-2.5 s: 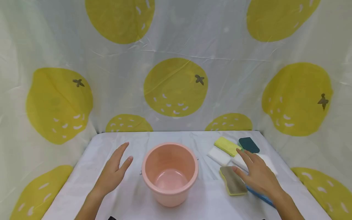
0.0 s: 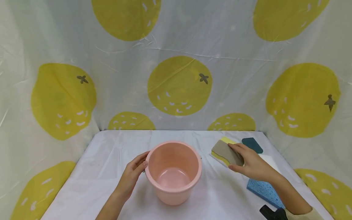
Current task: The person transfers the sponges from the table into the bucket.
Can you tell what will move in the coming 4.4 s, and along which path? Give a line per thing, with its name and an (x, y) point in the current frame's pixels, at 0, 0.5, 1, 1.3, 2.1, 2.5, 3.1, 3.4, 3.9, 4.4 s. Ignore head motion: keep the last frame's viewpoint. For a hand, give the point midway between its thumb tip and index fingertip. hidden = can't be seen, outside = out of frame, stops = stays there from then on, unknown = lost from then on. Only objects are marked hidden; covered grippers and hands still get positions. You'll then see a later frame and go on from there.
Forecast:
gray and yellow scouring sponge: (227, 155) (217, 148) (198, 145) (189, 146) (175, 153) (172, 179) stops
right hand: (232, 156) (221, 148) (202, 146) (192, 147) (178, 152) (179, 151) (187, 149) (195, 150) (209, 151) (225, 153)

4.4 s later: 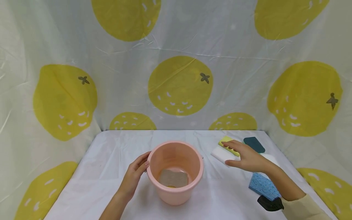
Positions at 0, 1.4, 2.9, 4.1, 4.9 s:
blue cellulose sponge: (267, 190) (269, 191) (266, 186) (262, 173) (239, 158)
right hand: (227, 153) (263, 181) (267, 184) (261, 172) (237, 157)

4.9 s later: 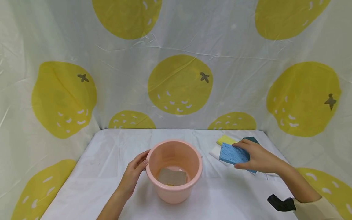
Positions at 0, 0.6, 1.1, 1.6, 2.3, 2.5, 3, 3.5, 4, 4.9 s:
blue cellulose sponge: (238, 158) (216, 148) (206, 146) (197, 147) (179, 152) (177, 154) (173, 157) (172, 176) stops
right hand: (236, 156) (214, 148) (204, 146) (194, 147) (178, 153) (175, 156) (170, 158) (173, 156) (180, 153) (194, 150)

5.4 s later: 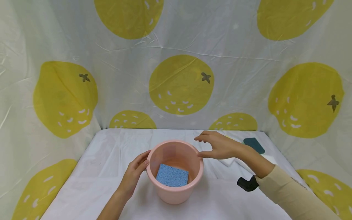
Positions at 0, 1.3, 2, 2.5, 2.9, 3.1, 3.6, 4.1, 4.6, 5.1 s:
right hand: (200, 149) (219, 148) (228, 152) (233, 154) (236, 156) (239, 156) (249, 157) (256, 162) (259, 161) (271, 163)

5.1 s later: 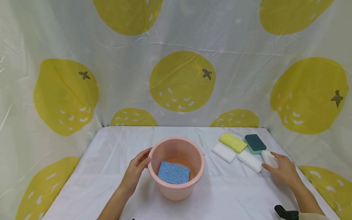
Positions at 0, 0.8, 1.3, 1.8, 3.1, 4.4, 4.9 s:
white foam sponge: (272, 162) (273, 162) (274, 162) (272, 160) (257, 147) (237, 142) (229, 140)
right hand: (272, 159) (281, 165) (282, 165) (281, 161) (264, 149) (242, 144) (234, 143)

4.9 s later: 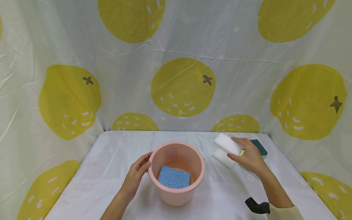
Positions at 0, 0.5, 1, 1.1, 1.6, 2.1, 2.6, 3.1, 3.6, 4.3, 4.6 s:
white foam sponge: (229, 145) (219, 143) (206, 143) (203, 143) (187, 149) (180, 151) (175, 153) (174, 153) (176, 172) stops
right hand: (234, 147) (225, 145) (212, 145) (208, 145) (192, 151) (185, 153) (179, 155) (179, 155) (180, 155) (188, 152) (197, 152)

